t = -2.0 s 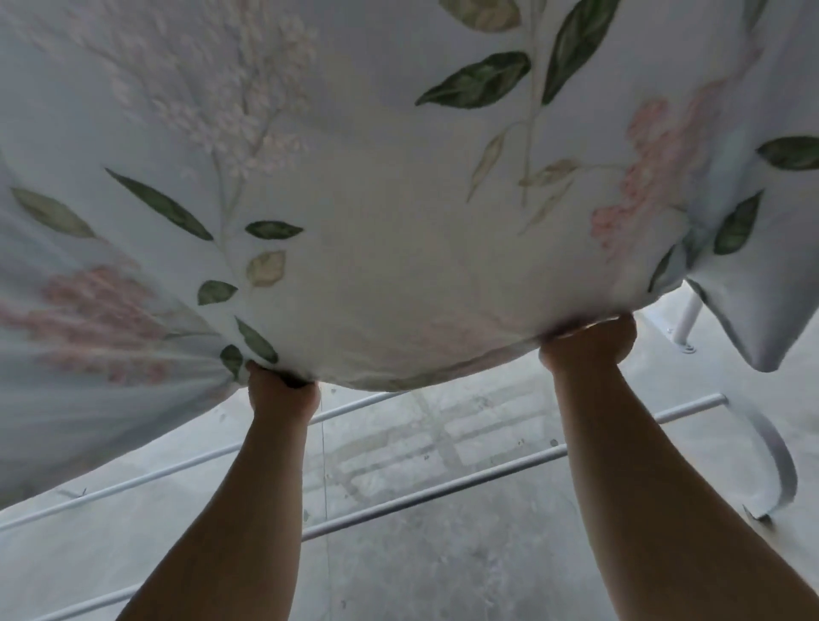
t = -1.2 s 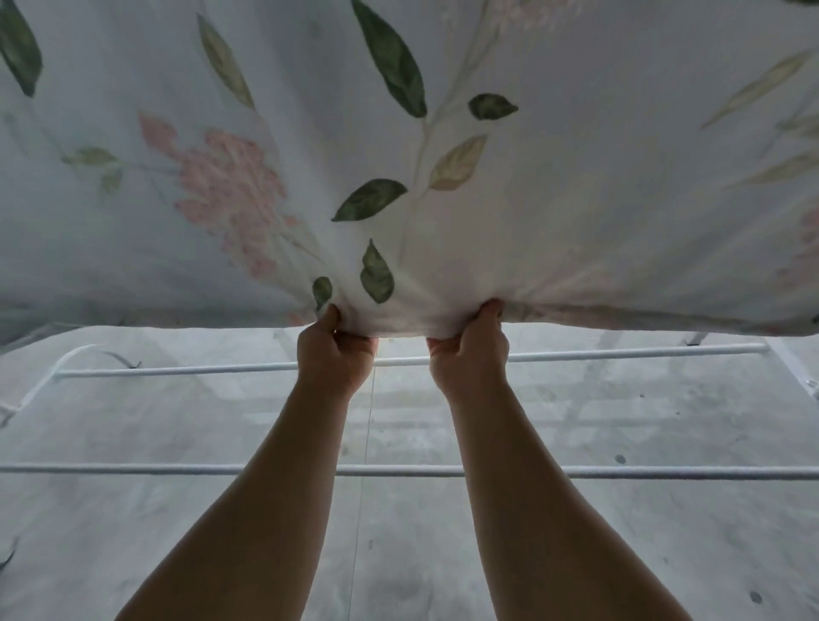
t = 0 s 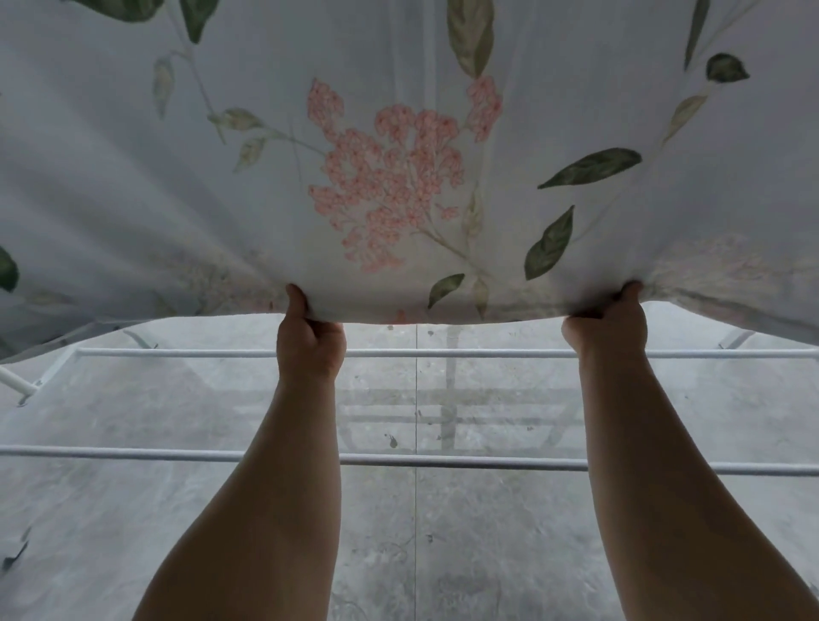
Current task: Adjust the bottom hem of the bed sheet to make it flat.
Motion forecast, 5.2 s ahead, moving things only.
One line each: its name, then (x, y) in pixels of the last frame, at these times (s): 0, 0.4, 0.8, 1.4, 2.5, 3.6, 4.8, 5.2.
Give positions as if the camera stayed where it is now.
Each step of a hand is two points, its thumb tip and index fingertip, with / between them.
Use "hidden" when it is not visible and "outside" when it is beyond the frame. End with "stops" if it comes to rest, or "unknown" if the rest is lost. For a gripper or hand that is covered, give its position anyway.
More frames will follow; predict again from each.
floral bed sheet: (409, 160) (378, 146) (316, 138) (200, 143) (199, 170) (108, 120) (130, 132) (86, 147)
left hand: (299, 281)/(313, 272) (311, 274)/(302, 263) (302, 300)/(280, 291) (136, 267)/(177, 264) (167, 273)/(145, 277) (20, 268)/(18, 256) (30, 296)/(41, 269) (26, 298)/(40, 271)
right hand: (630, 271)/(606, 271) (477, 327)/(461, 312) (381, 280)/(382, 285) (381, 271)/(366, 252) (283, 257)/(290, 240) (288, 257)/(275, 255) (254, 255)/(257, 255) (33, 316)/(99, 307)

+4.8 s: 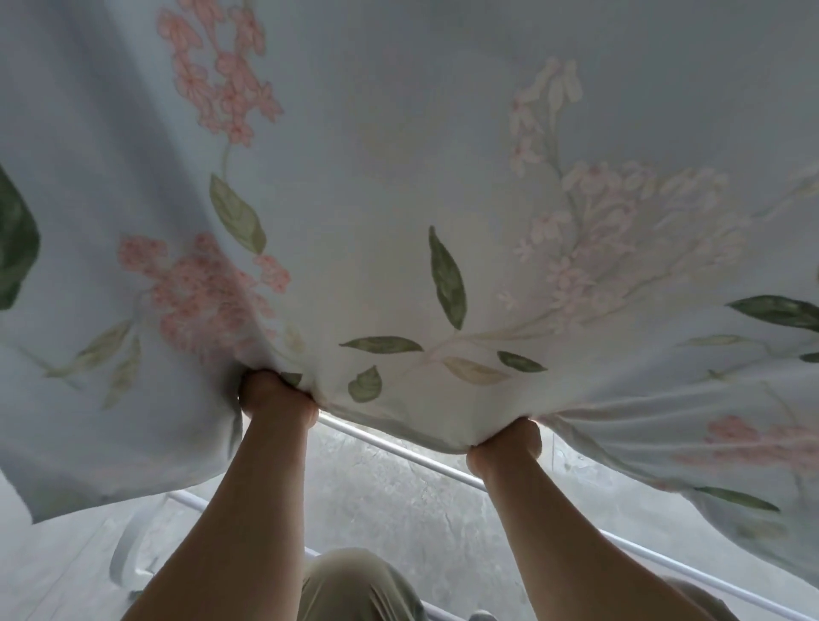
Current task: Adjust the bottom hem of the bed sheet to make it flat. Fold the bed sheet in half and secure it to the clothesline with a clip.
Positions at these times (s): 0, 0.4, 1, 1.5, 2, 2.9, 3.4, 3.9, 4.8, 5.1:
floral bed sheet: (422, 230) (387, 245) (363, 237) (355, 243) (353, 232) (341, 155) hidden hidden hidden hidden
left hand: (269, 369)/(282, 338) (268, 373)/(281, 340) (299, 435)/(289, 397) (222, 409)/(226, 396) (126, 390)/(152, 368) (142, 422)/(153, 427) unknown
right hand: (507, 411)/(493, 394) (325, 457)/(351, 426) (383, 341)/(377, 338) (376, 359)/(357, 363) (371, 380)/(363, 371) (364, 384)/(356, 385) unknown

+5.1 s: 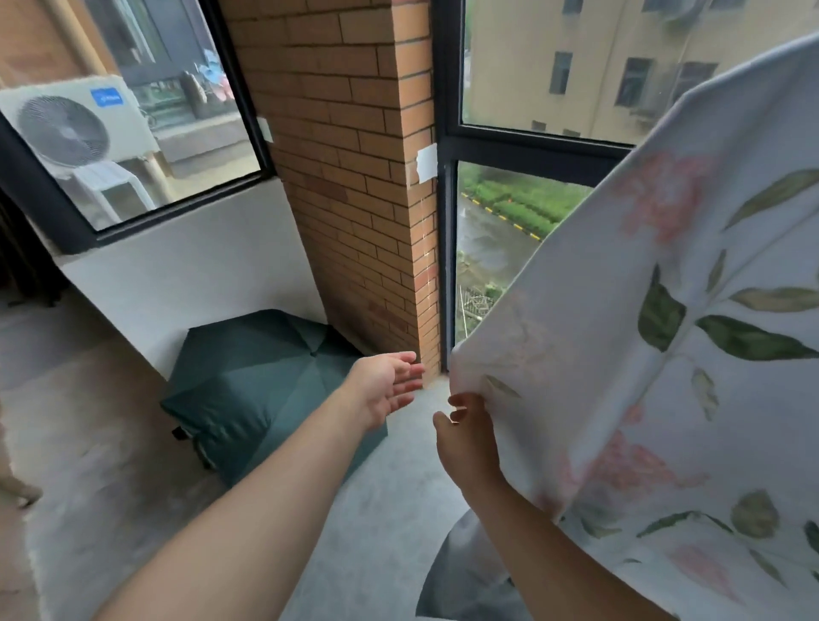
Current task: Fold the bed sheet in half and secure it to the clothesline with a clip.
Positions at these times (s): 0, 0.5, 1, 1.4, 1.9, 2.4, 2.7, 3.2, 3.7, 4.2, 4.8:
floral bed sheet: (665, 352) (709, 430) (751, 407) (688, 352) (573, 287) (506, 241) (450, 197) (426, 160) (438, 210) (497, 254) (549, 239)
left hand: (402, 365)/(416, 357) (462, 333)/(469, 354) (482, 314)/(508, 329) (518, 290)/(534, 330) (515, 243)/(521, 271) (442, 265)/(443, 273) (427, 205)/(436, 212) (413, 169)/(426, 178) (482, 197)/(492, 145) (530, 157)/(522, 173) (580, 190)/(610, 136)
right hand: (439, 413)/(448, 400) (440, 401)/(459, 402) (437, 378)/(472, 394) (481, 345)/(499, 369) (486, 354)/(490, 367) (462, 317)/(449, 305) (434, 256)/(423, 244) (393, 209)/(408, 200) (393, 209)/(416, 232) (465, 371)/(497, 333) (523, 253)/(601, 249)

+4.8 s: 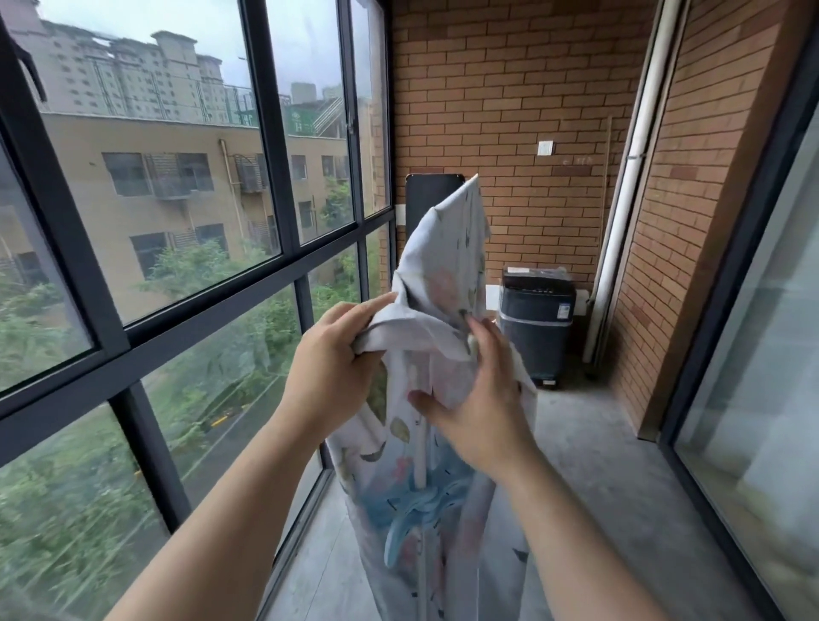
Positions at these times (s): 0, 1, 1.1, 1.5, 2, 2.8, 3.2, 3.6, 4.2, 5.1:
floral bed sheet: (435, 352) (430, 311) (430, 312) (441, 297) (444, 288) (443, 270) (438, 264) (439, 271) (436, 269) (441, 261)
left hand: (369, 340)/(392, 292) (353, 286)/(377, 263) (366, 281)/(385, 260) (401, 236)/(414, 244) (410, 208)/(416, 220) (417, 207)/(429, 215) (424, 193)/(444, 203) (428, 196)/(452, 219) (442, 185)/(460, 207) (440, 184)/(439, 196)
right hand: (410, 392)/(463, 321) (434, 295)/(429, 289) (436, 284)/(433, 287) (461, 242)/(454, 241) (462, 205)/(448, 214) (447, 232)/(430, 212) (447, 211)/(435, 191) (455, 199)/(432, 204) (462, 178)/(448, 197) (461, 177)/(461, 194)

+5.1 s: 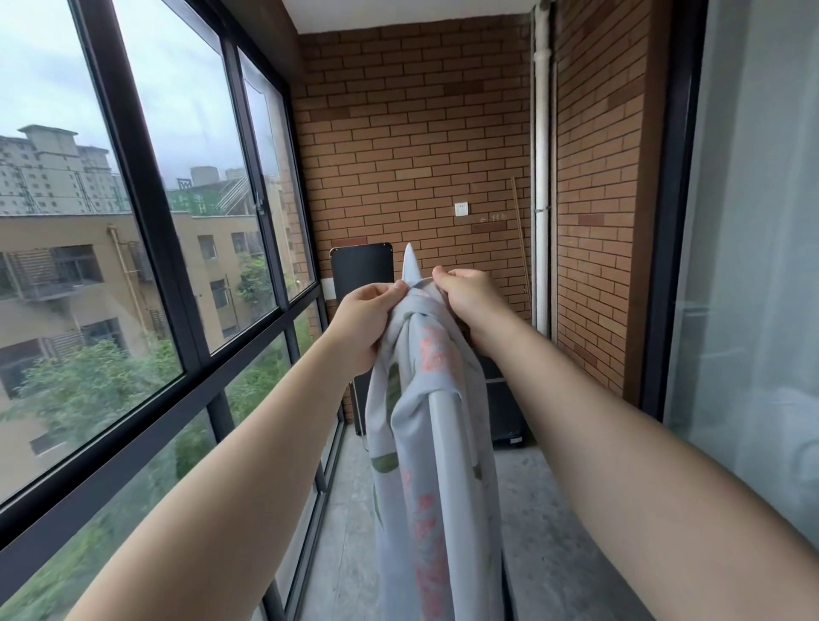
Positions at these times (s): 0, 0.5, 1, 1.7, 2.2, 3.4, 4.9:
floral bed sheet: (429, 391) (430, 381) (423, 371) (432, 380) (427, 382) (438, 381) (435, 380)
left hand: (408, 284)/(409, 299) (417, 303)/(417, 300) (395, 289)/(400, 289) (416, 317)/(420, 323) (417, 336)/(410, 323) (408, 426)/(394, 378) (400, 376)/(419, 368)
right hand: (433, 270)/(440, 294) (425, 284)/(421, 300) (427, 279)/(421, 294) (430, 298)/(424, 311) (432, 316)/(425, 307) (491, 387)/(510, 399) (486, 373)/(464, 382)

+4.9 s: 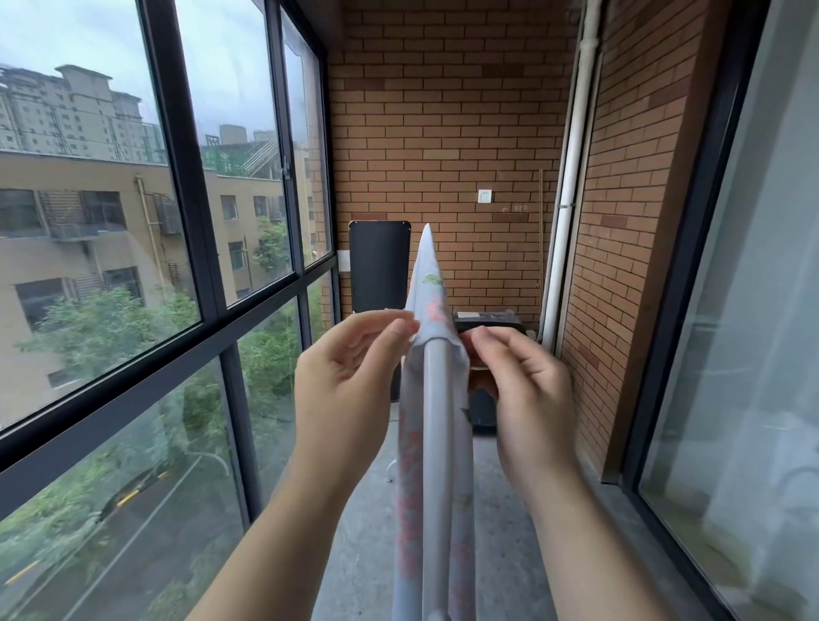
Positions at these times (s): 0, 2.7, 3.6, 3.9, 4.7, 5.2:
floral bed sheet: (431, 333) (434, 342) (425, 361) (425, 387) (435, 443) (437, 467)
left hand: (401, 325)/(419, 320) (414, 278)/(429, 303) (442, 276)/(454, 313) (434, 300)/(447, 328) (434, 354)/(449, 338) (428, 382)/(447, 358)
right hand: (477, 333)/(457, 339) (474, 264)/(450, 277) (440, 285)/(422, 300) (445, 302)/(423, 307) (457, 350)/(424, 331) (473, 360)/(444, 341)

